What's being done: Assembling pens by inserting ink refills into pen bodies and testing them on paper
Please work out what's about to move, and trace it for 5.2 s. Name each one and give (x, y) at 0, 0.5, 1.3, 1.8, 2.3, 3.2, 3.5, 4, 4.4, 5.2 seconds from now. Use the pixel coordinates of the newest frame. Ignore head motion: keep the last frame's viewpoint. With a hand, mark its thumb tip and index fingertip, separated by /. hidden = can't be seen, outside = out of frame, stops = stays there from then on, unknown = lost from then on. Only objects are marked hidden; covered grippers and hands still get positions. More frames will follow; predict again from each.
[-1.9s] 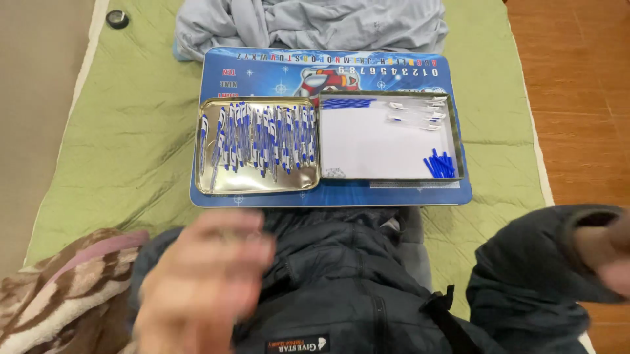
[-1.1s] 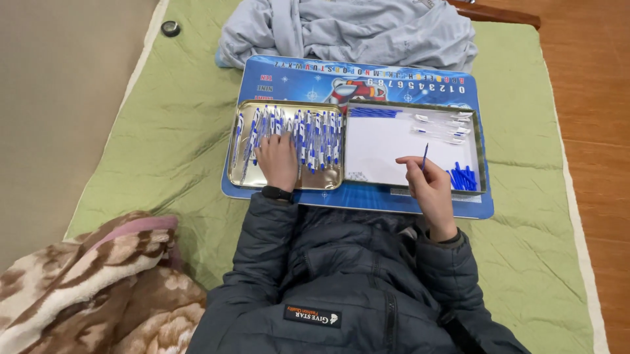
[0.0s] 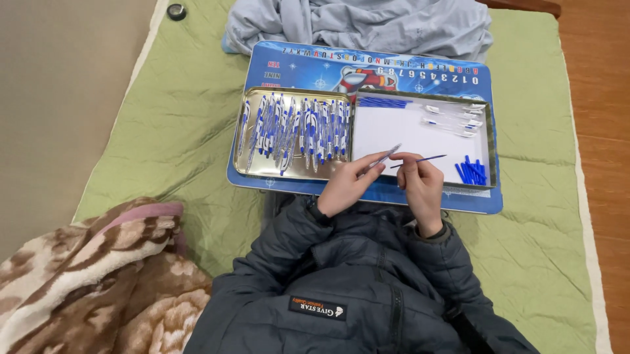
thin blue ink refill: (418, 160) (420, 166) (402, 186) (398, 182) (407, 177) (414, 173) (466, 162) (472, 148) (430, 171) (439, 132)
clear pen barrel with white clip: (379, 160) (379, 146) (373, 165) (368, 155) (372, 163) (371, 178) (378, 175) (375, 170) (370, 167) (413, 128)
blue pen plunger: hidden hidden hidden hidden hidden hidden (429, 158) (466, 166) hidden hidden
left hand: (384, 167)/(392, 150) (372, 162)/(381, 140) (370, 160)/(370, 152) (370, 157)/(368, 148) (377, 171)/(374, 157) (383, 180)/(373, 174) (384, 181)/(384, 171) (378, 175)/(381, 165) (366, 163)/(364, 144) (391, 141)/(394, 135)
right hand: (409, 154)/(391, 158) (413, 155)/(398, 147) (383, 169)/(382, 160) (381, 169)/(378, 158) (385, 168)/(379, 162) (390, 168)/(387, 162) (440, 152)/(432, 150) (463, 160)/(468, 153) (414, 169)/(410, 160) (411, 127)/(411, 122)

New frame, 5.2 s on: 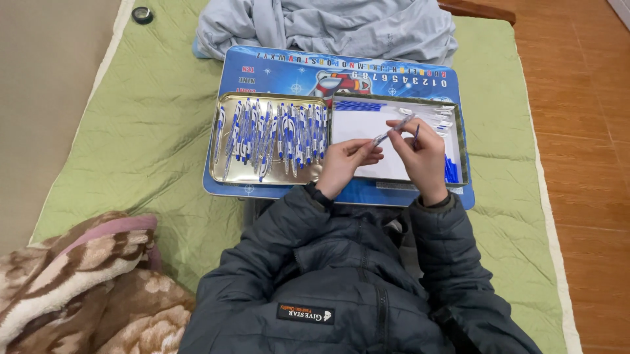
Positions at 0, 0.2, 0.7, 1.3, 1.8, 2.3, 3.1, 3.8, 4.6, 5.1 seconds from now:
thin blue ink refill: (416, 135) (422, 113) (455, 73) (406, 119) (378, 144) (428, 127) (396, 115) (369, 105) (391, 117) (390, 135)
clear pen barrel with white clip: (392, 131) (399, 113) (422, 73) (424, 103) (426, 105) hidden hidden hidden hidden hidden
thin blue ink refill: hidden (371, 138) (367, 132) (353, 140) (353, 136) (402, 119) (349, 102) (348, 104) (360, 109) (360, 109)
left hand: (370, 144)/(374, 138) (362, 131)/(350, 105) (379, 127)/(381, 121) (363, 136)/(369, 129) (356, 131)/(362, 121) (344, 151)/(341, 147) (368, 169)/(351, 168) (367, 170)/(353, 168) (307, 134)/(303, 123) (300, 131)/(295, 113)
right hand: (390, 131)/(389, 126) (396, 114)/(398, 112) (419, 74)/(421, 73) (425, 109)/(429, 95) (366, 150)/(362, 144) (414, 134)/(411, 129) (364, 106)/(367, 101) (360, 108)/(364, 107) (382, 120)/(377, 123) (381, 136)/(374, 138)

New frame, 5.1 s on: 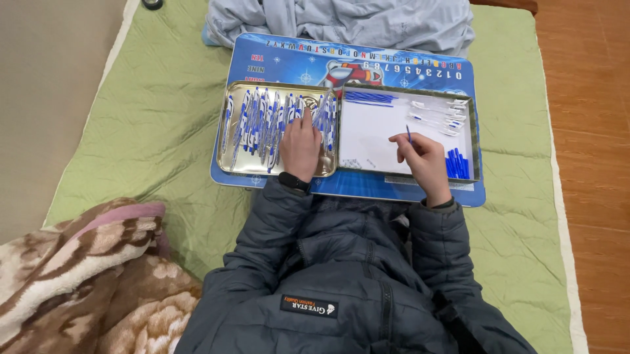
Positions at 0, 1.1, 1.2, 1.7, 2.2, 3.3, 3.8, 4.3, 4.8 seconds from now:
thin blue ink refill: (408, 137) (410, 157) (410, 156) (409, 163) (412, 166) (449, 174) (436, 164) (417, 168) (409, 172)
clear pen barrel with white clip: (305, 116) (396, 160) (396, 159) (394, 165) (396, 165) (396, 153) (366, 144) (371, 138) (377, 154)
left hand: (314, 129)/(308, 111) (392, 307)/(410, 317) (417, 317)/(434, 324) outside (467, 305)/(507, 297) (391, 157)/(389, 147) (373, 147)/(380, 137) (368, 140)/(374, 130) (374, 150)/(374, 134)
right hand: (398, 137)/(391, 140) (398, 156)/(391, 159) (397, 157)/(390, 159) (396, 165)/(389, 165) (399, 163)/(393, 162) (440, 161)/(422, 157) (428, 157)/(417, 143) (408, 162)/(400, 146) (399, 162)/(391, 148)

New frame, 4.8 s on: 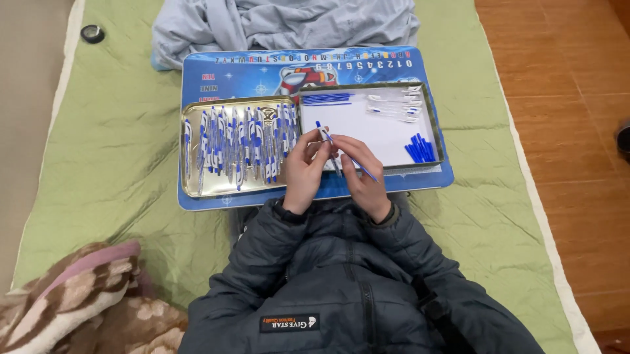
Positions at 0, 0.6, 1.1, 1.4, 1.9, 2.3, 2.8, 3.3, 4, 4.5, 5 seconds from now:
thin blue ink refill: (354, 161) (368, 162) (388, 146) (377, 158) (377, 154) (434, 140) (425, 143) (421, 139) (414, 132) (374, 103) (443, 63)
clear pen barrel with white clip: (329, 148) (334, 155) (337, 155) (347, 159) (346, 159) (352, 167) (347, 166) (335, 156) (365, 135) (349, 114) (389, 62)
blue pen plunger: hidden hidden hidden hidden hidden (398, 137) (416, 148) hidden hidden hidden hidden
left hand: (325, 145)/(322, 130) (335, 152)/(332, 138) (346, 161)/(338, 145) (351, 167)/(346, 151) (351, 164)/(352, 155) (350, 167)/(355, 164) (348, 171)/(351, 164) (342, 166)/(341, 153) (335, 139)/(337, 126) (349, 135)/(343, 108) (332, 131)/(333, 118)
right hand: (343, 153)/(333, 141) (347, 155)/(339, 146) (370, 147)/(360, 133) (354, 151)/(348, 142) (355, 149)/(349, 139) (407, 132)/(396, 129) (416, 150)/(418, 143) (397, 148)/(395, 142) (386, 139)/(386, 129) (352, 107)/(351, 99) (419, 65)/(410, 66)

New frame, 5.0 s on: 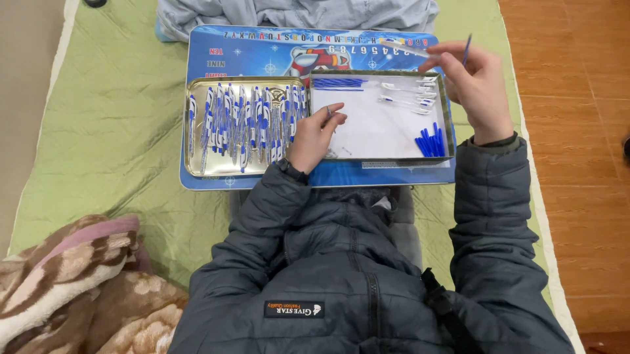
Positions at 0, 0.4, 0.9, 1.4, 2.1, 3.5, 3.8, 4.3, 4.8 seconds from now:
thin blue ink refill: (466, 53) (439, 85) (363, 127) (371, 124) (357, 98) (359, 88) (366, 90) (362, 94) (358, 100)
clear pen barrel with white clip: (408, 49) (405, 83) (401, 83) (401, 83) hidden hidden hidden hidden hidden
thin blue ink refill: (329, 116) (327, 122) (335, 124) (345, 120) (341, 103) (331, 87) stops
left hand: (340, 119)/(342, 105) (332, 119)/(338, 106) (343, 118)/(347, 107) (320, 107)/(331, 103) (359, 163)/(351, 150) (283, 117)/(277, 104) (265, 112)/(248, 101) (266, 115)/(256, 112) (263, 110)/(256, 109)
right hand: (440, 54)/(429, 54) (429, 92)/(425, 83) (350, 132)/(345, 118) (364, 133)/(362, 124) (360, 109)/(361, 105) (350, 93)/(355, 89) (363, 96)/(363, 92) (359, 100)/(359, 96) (354, 107)/(352, 104)

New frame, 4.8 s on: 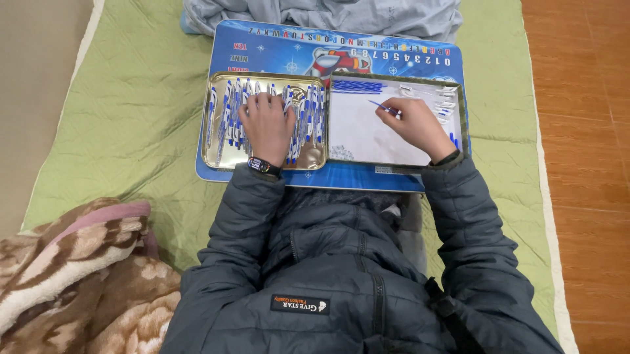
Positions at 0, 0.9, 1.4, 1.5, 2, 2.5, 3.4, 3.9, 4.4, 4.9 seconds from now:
thin blue ink refill: (384, 107) (381, 159) (361, 156) (360, 156) (387, 153) (394, 152) (471, 124) (457, 131) (400, 163) (405, 127)
clear pen barrel with white clip: hidden (349, 141) (337, 130) (336, 131) (353, 150) (356, 158) (357, 151) (358, 144) (362, 150) (385, 126)
blue pen plunger: hidden hidden hidden hidden hidden (372, 148) (455, 143) stops
left hand: (287, 110)/(280, 108) (344, 133)/(346, 119) (335, 129)/(332, 120) (334, 129)/(331, 121) (353, 148)/(349, 136) (365, 155)/(359, 151) (365, 156)/(367, 144) (363, 151)/(363, 142) (345, 138)/(340, 119) (361, 147)/(365, 140)
right hand: (379, 114)/(377, 111) (367, 148)/(359, 139) (357, 153)/(351, 141) (355, 153)/(350, 142) (377, 149)/(367, 143) (370, 152)/(370, 143) (459, 133)/(460, 127) (452, 145)/(456, 137) (383, 169)/(378, 146) (382, 129)/(382, 122)

